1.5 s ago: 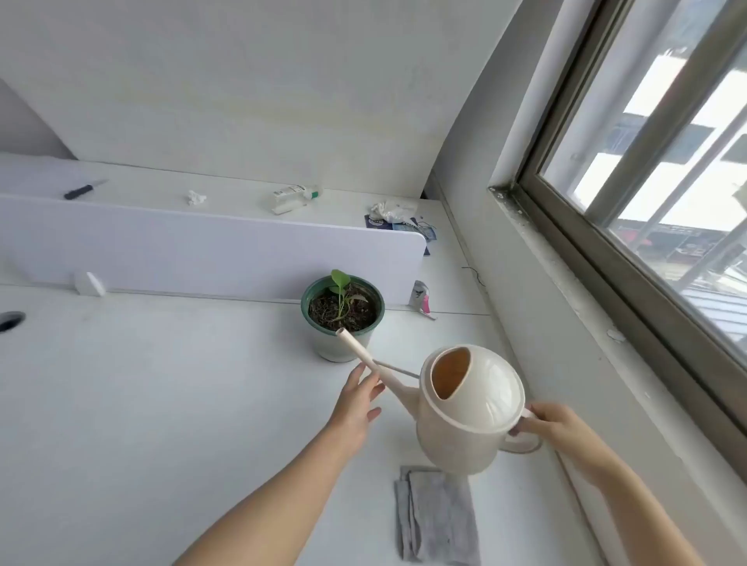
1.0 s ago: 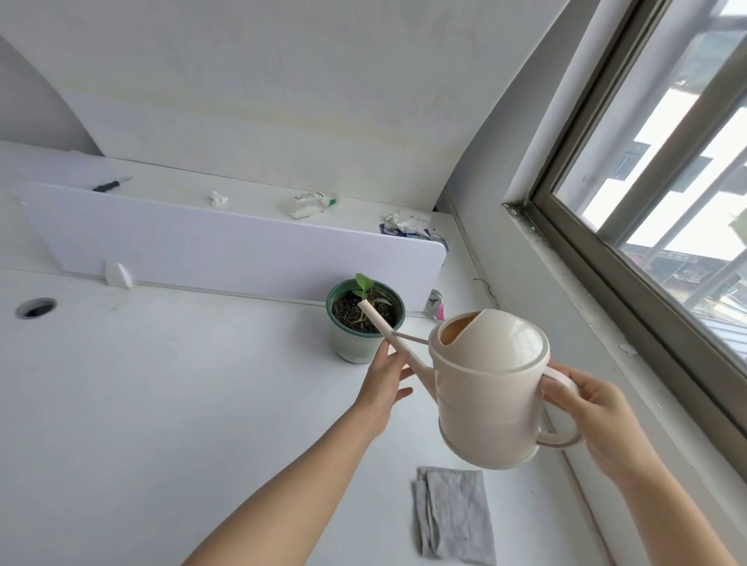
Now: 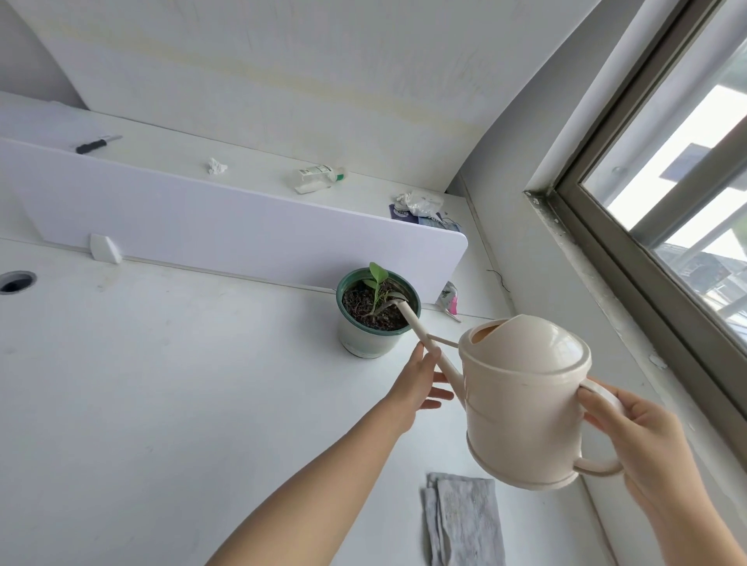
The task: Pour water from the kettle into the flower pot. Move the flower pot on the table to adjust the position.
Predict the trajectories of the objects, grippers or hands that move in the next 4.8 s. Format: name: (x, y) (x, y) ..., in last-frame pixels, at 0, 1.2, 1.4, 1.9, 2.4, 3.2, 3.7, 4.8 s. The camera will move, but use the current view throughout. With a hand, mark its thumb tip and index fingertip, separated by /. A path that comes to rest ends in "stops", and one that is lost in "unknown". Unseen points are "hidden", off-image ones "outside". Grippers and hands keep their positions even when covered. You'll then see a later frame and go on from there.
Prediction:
cream watering can: (523, 400) (392, 451) (367, 448) (340, 451) stops
left hand: (438, 342)/(441, 340) (316, 403)/(309, 379) (288, 402)/(279, 378) (258, 410)/(249, 387) (256, 405)/(257, 392) (337, 272)/(366, 278) (329, 267)/(323, 276) (349, 277)/(345, 285)
right hand: (576, 377)/(565, 386) (443, 483)/(446, 495) (416, 480)/(418, 493) (389, 473)/(386, 476) (405, 453)/(397, 444) (417, 323)/(423, 311) (417, 319)/(426, 312) (414, 307)/(433, 295)

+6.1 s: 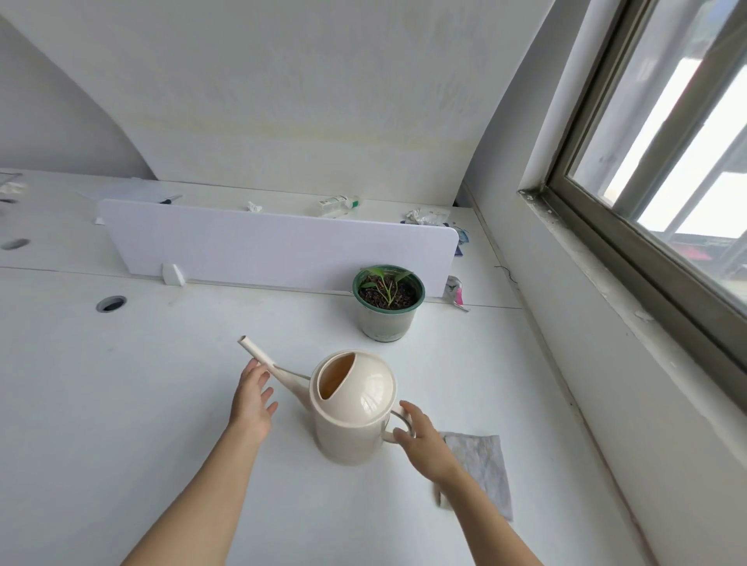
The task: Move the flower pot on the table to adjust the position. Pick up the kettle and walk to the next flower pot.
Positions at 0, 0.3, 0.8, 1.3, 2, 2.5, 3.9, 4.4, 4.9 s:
cream watering can: (351, 406) (353, 407) (350, 407) (331, 517) outside hidden outside outside outside
left hand: (263, 362)/(258, 356) (267, 355)/(274, 350) (212, 383)/(227, 361) (126, 541)/(143, 500) unknown
right hand: (394, 427)/(399, 399) (398, 422)/(393, 417) (405, 411)/(403, 415) (397, 508)/(384, 507) outside unknown

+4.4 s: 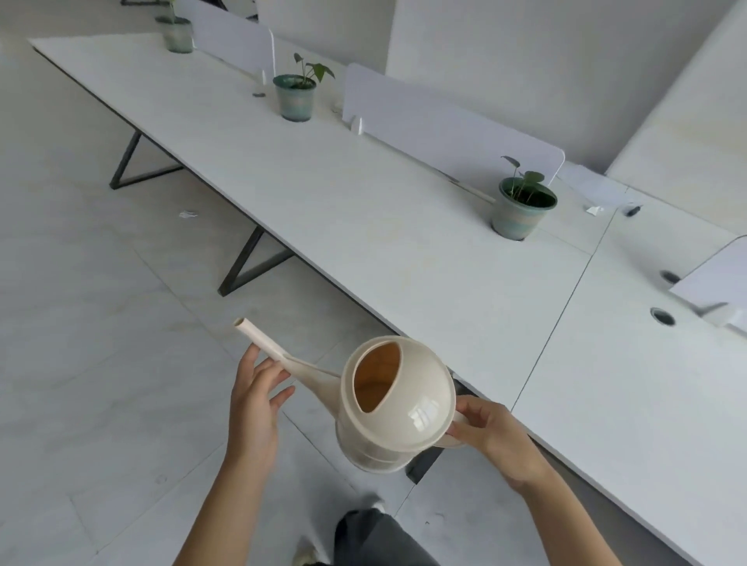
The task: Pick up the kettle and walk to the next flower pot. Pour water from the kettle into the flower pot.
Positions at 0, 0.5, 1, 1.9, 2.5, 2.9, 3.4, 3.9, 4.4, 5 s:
cream watering can: (394, 403) (427, 305) (472, 270) (533, 269) (528, 269) (540, 271) (553, 262) (530, 272) (492, 284) (467, 274)
left hand: (276, 356)/(265, 331) (352, 242)/(348, 226) (423, 200)/(425, 187) (511, 203)/(520, 196) (516, 205)/(523, 209) (529, 211)/(535, 212) (537, 207)/(543, 205) (512, 209)/(516, 205) (464, 215)/(469, 211) (426, 211)/(430, 207)
right hand: (436, 426)/(430, 417) (462, 310)/(458, 304) (502, 258)/(501, 261) (559, 238)/(554, 243) (558, 224)/(554, 232) (569, 223)/(567, 230) (580, 213)/(575, 211) (553, 230)/(551, 232) (519, 274)/(515, 269) (498, 265)/(495, 268)

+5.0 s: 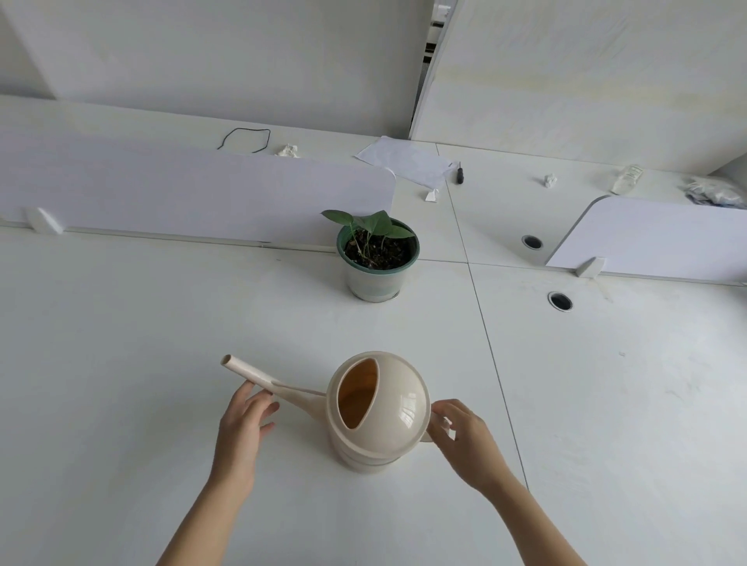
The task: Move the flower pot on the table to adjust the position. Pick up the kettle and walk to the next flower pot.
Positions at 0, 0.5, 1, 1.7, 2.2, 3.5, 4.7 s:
cream watering can: (376, 411) (376, 415) (376, 415) (376, 415) (376, 415) (374, 407) outside
left hand: (267, 392)/(267, 370) (295, 288)/(302, 275) (328, 242)/(331, 246) (336, 250)/(347, 240) (347, 236)/(361, 228) (251, 388)/(259, 369) outside
right hand: (426, 419)/(422, 423) (437, 306)/(425, 288) (405, 263)/(401, 248) (417, 241)/(422, 239) (409, 247)/(424, 245) (444, 434)/(416, 407) outside

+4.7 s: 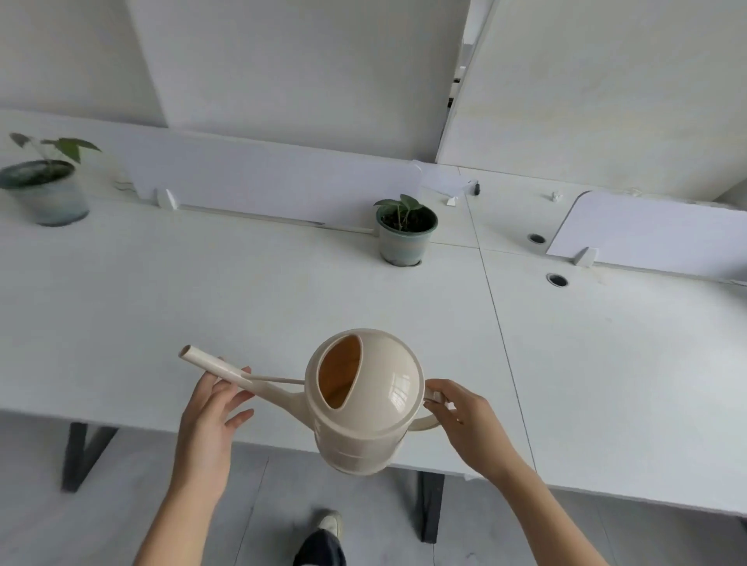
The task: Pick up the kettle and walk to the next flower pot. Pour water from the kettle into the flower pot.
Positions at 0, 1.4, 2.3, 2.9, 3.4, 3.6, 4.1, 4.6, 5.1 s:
cream watering can: (362, 399) outside outside outside outside outside outside outside outside
left hand: (232, 376)/(238, 355) outside outside outside outside outside outside outside outside
right hand: (429, 398)/(414, 387) outside outside outside outside outside outside outside outside

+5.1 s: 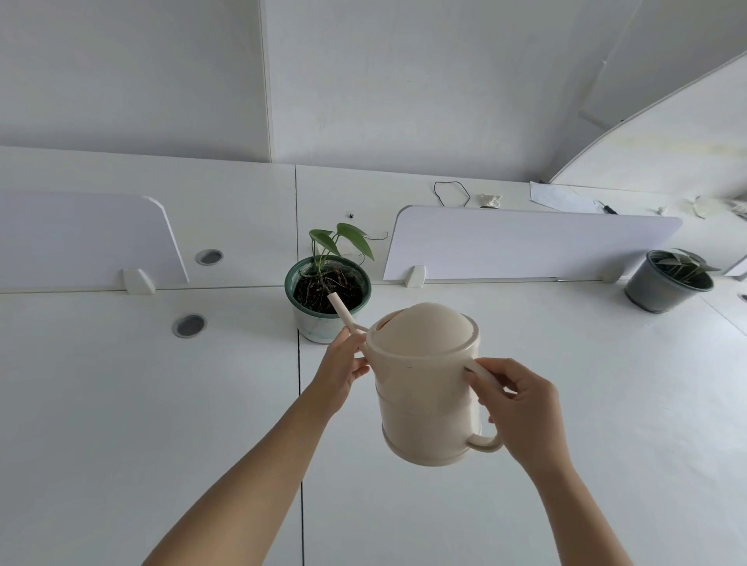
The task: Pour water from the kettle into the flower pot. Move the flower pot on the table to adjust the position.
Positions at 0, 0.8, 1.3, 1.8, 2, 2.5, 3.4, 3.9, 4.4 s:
cream watering can: (425, 383) (429, 371) (417, 389) (439, 362) (430, 362) (402, 366) (346, 450) (323, 455) (321, 467)
left hand: (372, 334)/(378, 331) (368, 323)/(374, 320) (353, 335)/(360, 338) (381, 318)/(387, 318) (370, 317)/(376, 314) (342, 327)/(348, 322) (240, 452)/(225, 422) (210, 480)/(194, 451) (241, 387)/(260, 379)
right hand: (468, 376)/(466, 373) (465, 367)/(463, 364) (453, 393)/(450, 394) (472, 351)/(470, 354) (460, 352)/(458, 351) (432, 356)/(430, 360) (396, 459)/(393, 465) (379, 456)/(375, 457) (382, 371)/(374, 360)

